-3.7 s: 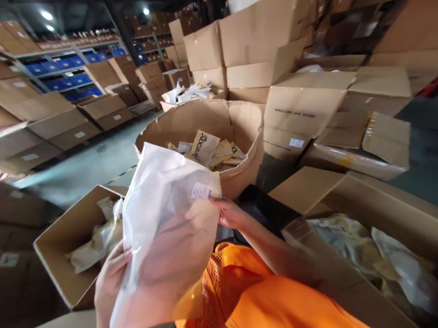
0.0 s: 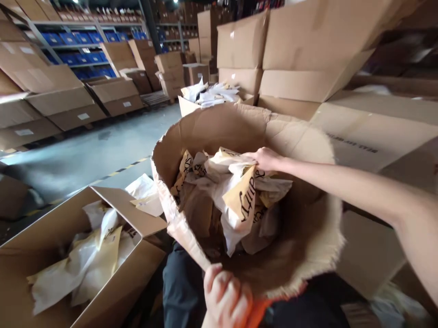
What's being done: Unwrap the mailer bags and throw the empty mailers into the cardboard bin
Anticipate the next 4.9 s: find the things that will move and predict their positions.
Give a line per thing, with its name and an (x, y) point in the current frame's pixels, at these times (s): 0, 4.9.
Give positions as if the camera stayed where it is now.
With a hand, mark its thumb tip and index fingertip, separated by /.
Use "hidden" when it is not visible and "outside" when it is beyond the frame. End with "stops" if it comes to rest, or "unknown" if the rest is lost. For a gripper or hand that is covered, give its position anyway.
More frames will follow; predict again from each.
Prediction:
large round cardboard bin: (246, 196) (234, 221)
long white and yellow mailer: (236, 196) outside
left hand: (255, 293)/(254, 287) outside/(284, 321)
right hand: (252, 165)/(244, 160) (402, 306)/(392, 288)

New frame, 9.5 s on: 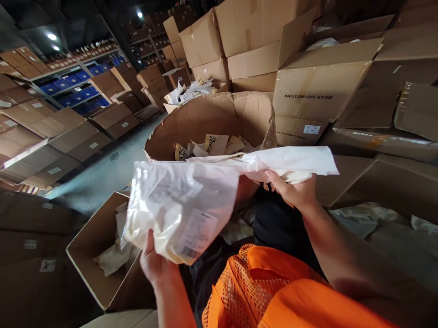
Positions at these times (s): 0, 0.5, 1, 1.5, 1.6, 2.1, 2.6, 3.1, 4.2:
white and yellow mailer with large label: (181, 210) (93, 324) stops
flat white and yellow mailer: (229, 164) (218, 166) (206, 168) (200, 166) (200, 171) (205, 170) (202, 170) (115, 194) (120, 239)
long white and yellow mailer: (291, 164) (282, 195) (272, 226) (225, 249) (225, 247) (227, 249) (228, 243) (219, 218) (217, 232)

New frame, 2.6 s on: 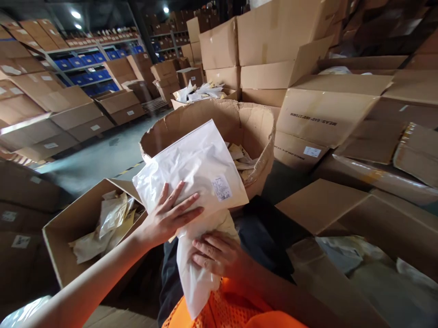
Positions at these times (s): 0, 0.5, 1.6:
flat white and yellow mailer: (190, 175) (95, 185) (89, 233)
long white and yellow mailer: (202, 255) (198, 227) (192, 242)
left hand: (179, 212)/(203, 209) (73, 223)/(88, 205) (175, 216)/(183, 218)
right hand: (200, 259)/(195, 257) (200, 257)/(195, 254) (204, 293)/(192, 279)

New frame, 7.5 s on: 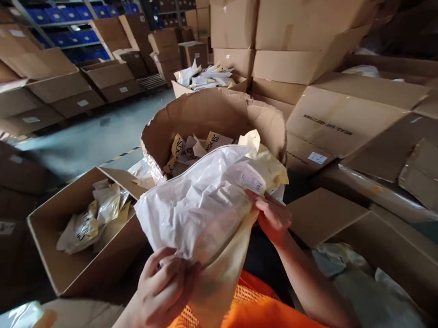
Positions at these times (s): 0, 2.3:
crumpled white and yellow mailer: (264, 169) (240, 177)
left hand: (188, 263)/(197, 272) (184, 210)/(181, 195)

